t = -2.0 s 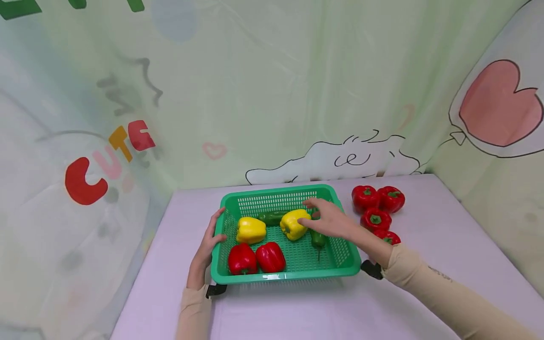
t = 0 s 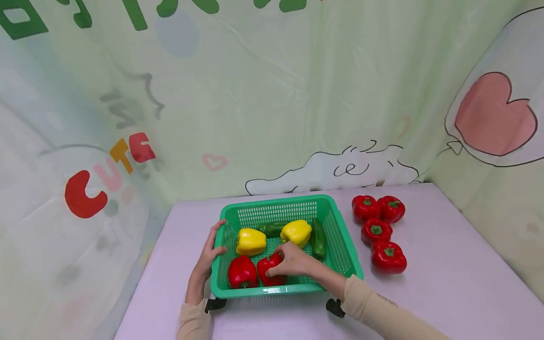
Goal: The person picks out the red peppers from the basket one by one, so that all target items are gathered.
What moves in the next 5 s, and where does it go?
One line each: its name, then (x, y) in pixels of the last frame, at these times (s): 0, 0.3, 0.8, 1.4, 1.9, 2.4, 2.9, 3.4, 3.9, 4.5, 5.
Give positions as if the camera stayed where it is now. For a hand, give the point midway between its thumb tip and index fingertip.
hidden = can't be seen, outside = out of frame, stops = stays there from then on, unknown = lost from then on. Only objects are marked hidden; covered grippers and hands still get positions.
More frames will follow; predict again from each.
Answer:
red bell pepper: (271, 270) (271, 268) (279, 246) (288, 233) (294, 233) (306, 229) (321, 227) (350, 217) (392, 212) (411, 218) (412, 224)
right hand: (283, 264) (282, 264) (290, 243) (300, 231) (305, 231) (317, 227) (334, 223) (362, 214) (403, 209) (422, 215) (423, 219)

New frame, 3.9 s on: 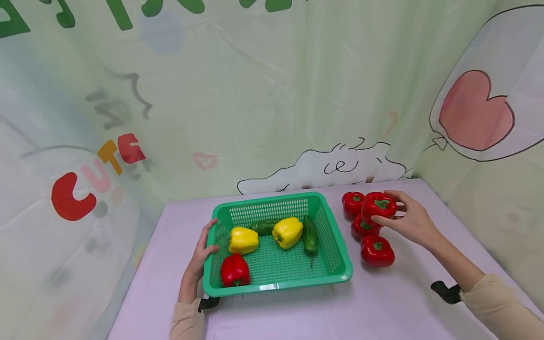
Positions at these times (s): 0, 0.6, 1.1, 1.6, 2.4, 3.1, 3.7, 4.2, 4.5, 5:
red bell pepper: (379, 208) (397, 213) (399, 218) (399, 222) (396, 225) stops
right hand: (390, 204) (409, 210) (410, 214) (411, 219) (409, 221) (407, 218) (410, 215) (400, 208) (384, 208) (338, 214)

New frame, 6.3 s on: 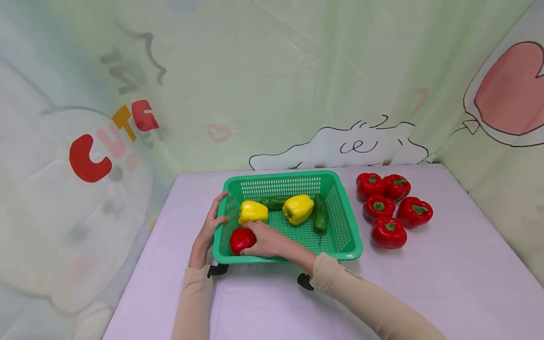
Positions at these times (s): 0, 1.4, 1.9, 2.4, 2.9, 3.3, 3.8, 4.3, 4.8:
red bell pepper: (243, 241) (245, 237) (244, 233) (245, 228) (260, 220) (277, 217) (296, 215) (328, 212) (353, 209)
right hand: (255, 239) (253, 224) (249, 227) (256, 226) (271, 216) (287, 214) (308, 213) (344, 209) (370, 205)

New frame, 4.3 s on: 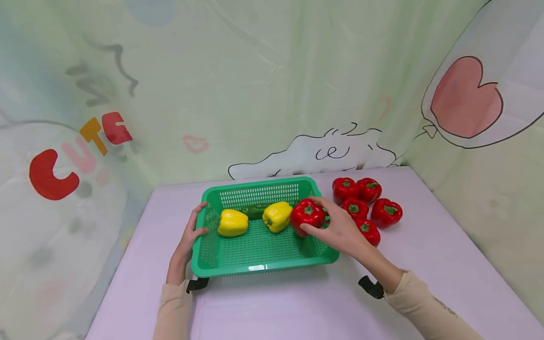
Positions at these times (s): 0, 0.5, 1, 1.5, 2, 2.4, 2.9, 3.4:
red bell pepper: (307, 216) (329, 212) (379, 207) (405, 219) (399, 232) (398, 235) (398, 237) (400, 242)
right hand: (321, 212) (345, 207) (393, 200) (415, 217) (412, 229) stops

